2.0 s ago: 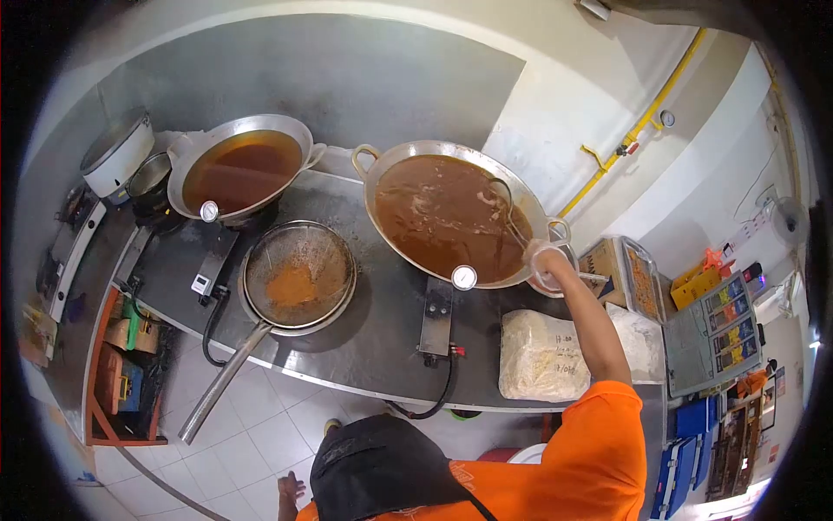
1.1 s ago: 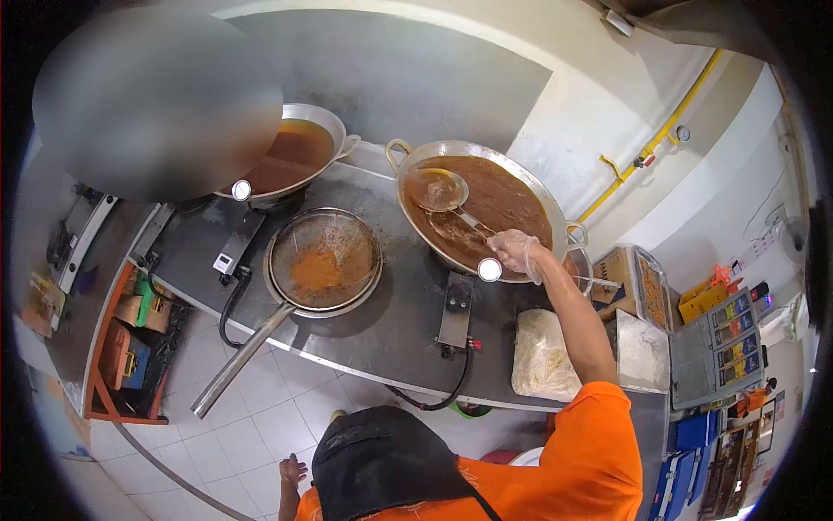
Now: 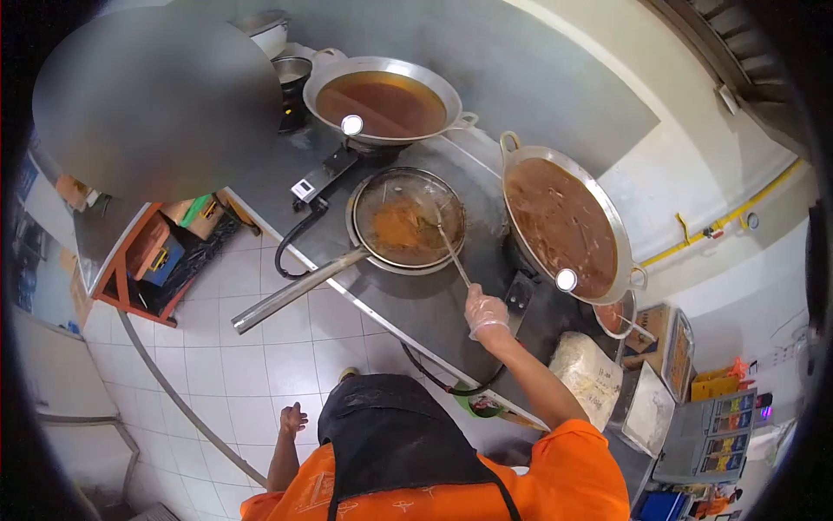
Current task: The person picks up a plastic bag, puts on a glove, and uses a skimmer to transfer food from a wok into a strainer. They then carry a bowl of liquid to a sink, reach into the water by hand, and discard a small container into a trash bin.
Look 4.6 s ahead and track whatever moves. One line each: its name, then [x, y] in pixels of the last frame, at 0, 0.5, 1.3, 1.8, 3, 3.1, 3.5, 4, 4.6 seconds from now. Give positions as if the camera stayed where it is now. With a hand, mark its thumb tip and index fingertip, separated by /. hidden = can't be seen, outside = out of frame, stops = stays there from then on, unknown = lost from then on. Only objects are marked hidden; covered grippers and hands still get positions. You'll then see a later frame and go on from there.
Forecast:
metal mesh skimmer: [436, 221] [572, 192] [579, 244] [550, 228] [437, 214] [439, 214] [408, 216] [424, 210] [403, 215]
left hand: [298, 403]/[300, 410] [301, 406]/[304, 414] [301, 399]/[302, 407] [298, 400]/[300, 408] [277, 387]/[287, 394] [246, 354]/[268, 359] [294, 316]/[308, 323] [324, 339]/[322, 342] [340, 347]/[330, 348]
right hand: [479, 299]/[482, 297] [604, 265]/[603, 276] [602, 294]/[604, 295] [599, 282]/[602, 291] [472, 306]/[477, 301] [471, 302]/[477, 295] [425, 311]/[422, 312] [427, 292]/[427, 295] [424, 315]/[419, 318]

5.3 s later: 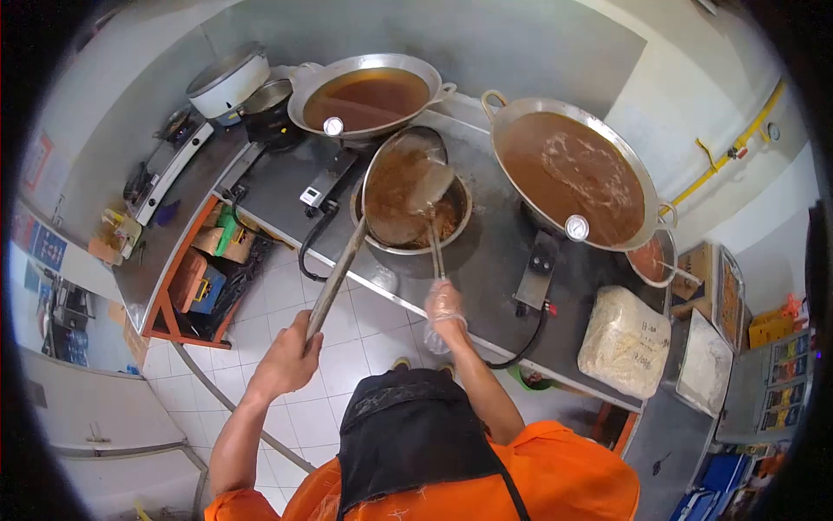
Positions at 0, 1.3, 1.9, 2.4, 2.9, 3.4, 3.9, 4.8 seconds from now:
metal mesh skimmer: [429, 199] [413, 202] stops
steel bowl of orange liquid with a ladle: [652, 257] [652, 257] [652, 257] [652, 257] [652, 248] [679, 264] [670, 347] [299, 507]
left hand: [319, 339]/[313, 325] [320, 316]/[326, 322] [582, 372]/[582, 377] [646, 281]/[639, 282] [644, 270]/[642, 271] [673, 291]/[671, 294] [649, 379]/[647, 380] outside
right hand: [436, 286]/[437, 289] [468, 289]/[476, 283] [697, 330]/[689, 336] [670, 226]/[669, 227] [671, 225]/[667, 231] [695, 238]/[692, 242] [705, 326]/[697, 327] [359, 480]/[365, 478]

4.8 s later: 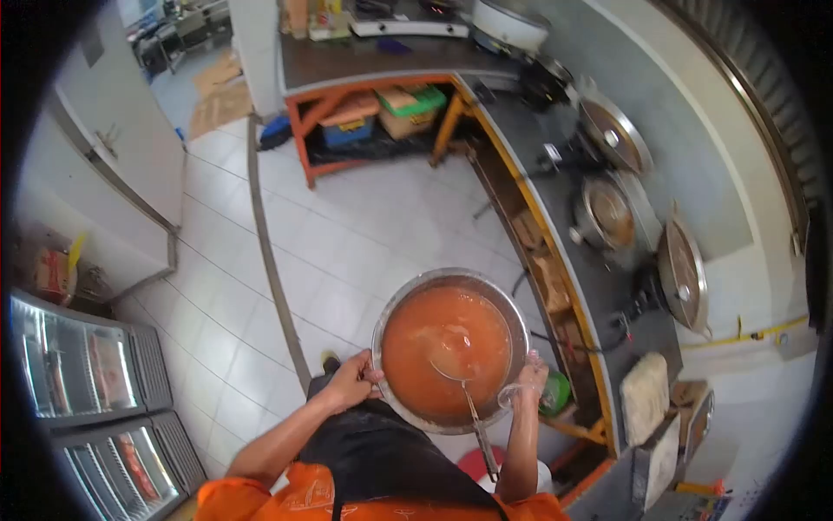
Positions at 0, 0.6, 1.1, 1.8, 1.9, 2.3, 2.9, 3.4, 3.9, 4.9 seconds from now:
steel bowl of orange liquid with a ladle: [450, 350] [223, 135] [193, 63] [183, 32] [182, 30] [187, 20] [196, 7] outside stops
left hand: [381, 373]/[384, 368] [181, 164]/[183, 161] [168, 81]/[170, 81] [166, 40]/[167, 40] [167, 38]/[168, 38] [172, 27]/[173, 27] [183, 12]/[184, 12] [198, 5]/[197, 5] stops
right hand: [533, 350]/[525, 354] [284, 104]/[287, 112] [229, 43]/[232, 50] [206, 18]/[206, 21] [205, 16]/[205, 19] [207, 9]/[207, 13] outside/[214, 2] outside stops

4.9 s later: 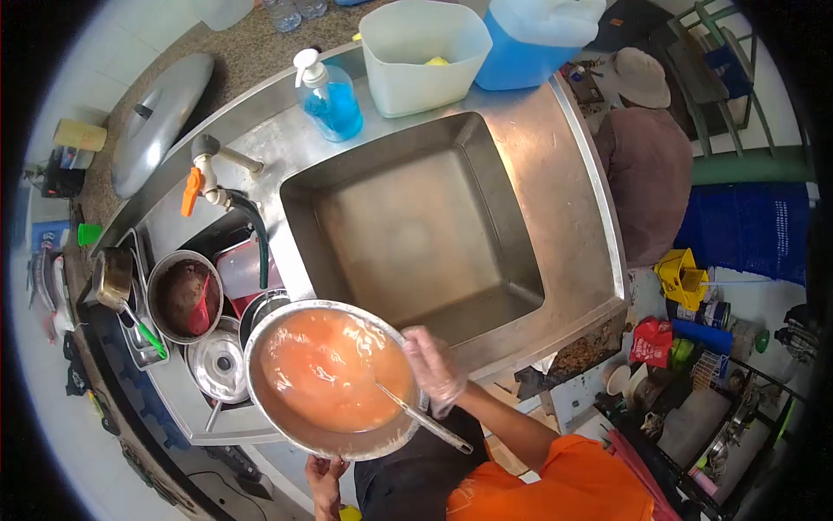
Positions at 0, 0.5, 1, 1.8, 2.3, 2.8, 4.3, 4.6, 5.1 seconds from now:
steel bowl of orange liquid with a ladle: [336, 379] [346, 381] [407, 386] [432, 388] [432, 387] [432, 386] [425, 381] stops
left hand: [339, 457]/[329, 447] [317, 463]/[308, 455] [420, 246]/[411, 239] [422, 254]/[419, 251] [410, 256]/[403, 255] [411, 260]/[406, 253] [397, 262]/[398, 256] [404, 268]/[404, 263] [404, 270]/[402, 264]
right hand: [406, 345]/[406, 339] [398, 338]/[401, 336] [420, 355]/[420, 351] [424, 347]/[412, 337] stops

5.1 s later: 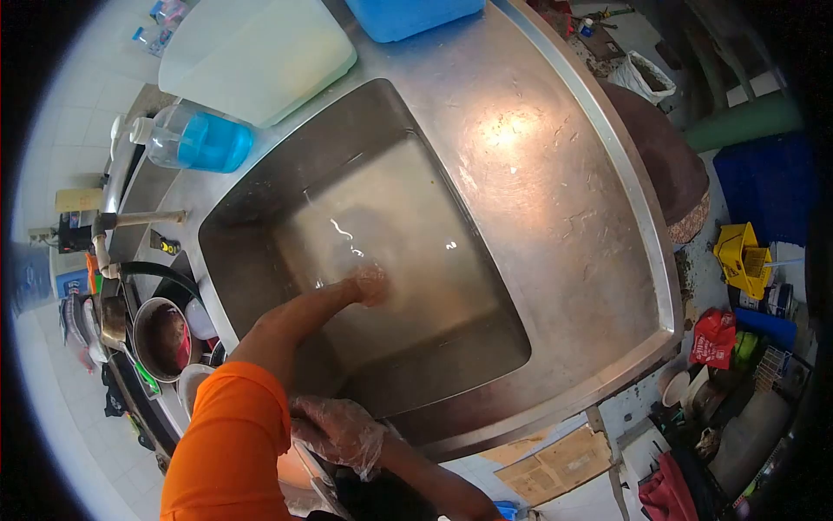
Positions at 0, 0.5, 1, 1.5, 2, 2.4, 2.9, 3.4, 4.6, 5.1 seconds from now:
steel bowl of orange liquid with a ladle: [297, 474] [296, 472] [294, 472] [292, 470] [294, 469] [290, 468] [293, 469] [291, 470] [287, 461] [259, 439]
left hand: [380, 296]/[379, 289] [388, 280]/[385, 277] [391, 277]/[389, 269] [392, 300]/[403, 280] [378, 290]/[392, 278] [377, 295]/[380, 286] [383, 288]/[391, 276] [374, 283]/[389, 277] [374, 284]/[375, 279] [348, 295]/[360, 284]
right hand: [295, 426]/[292, 415] [294, 425]/[291, 414] [294, 423]/[294, 413] [297, 418]/[302, 411] [294, 417]/[298, 414] [295, 413]/[300, 410] [297, 415]/[302, 411] [299, 416]/[305, 414] [307, 416]/[312, 413] [332, 428]/[337, 421]

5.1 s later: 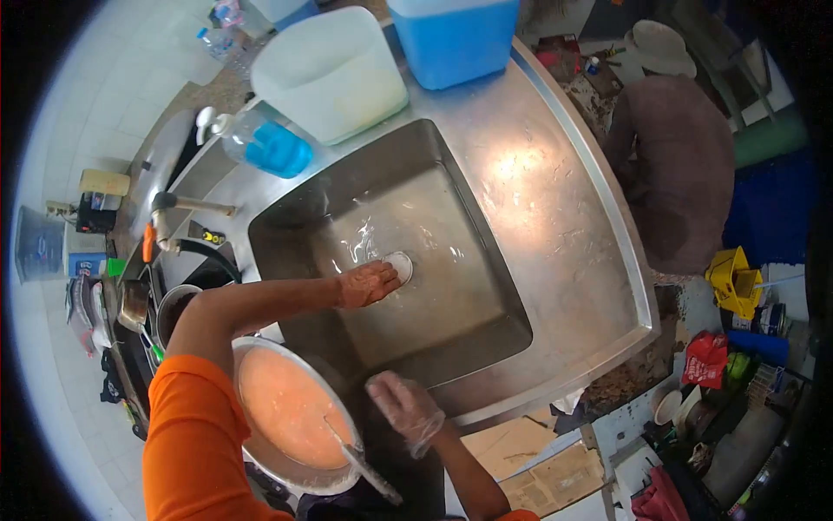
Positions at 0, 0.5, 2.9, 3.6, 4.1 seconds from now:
small round metal sink drain strainer: [398, 268] [210, 209] hidden outside outside
left hand: [384, 290]/[395, 282] [193, 270]/[210, 251] unknown
right hand: [375, 389]/[377, 386] [433, 382]/[428, 384] unknown

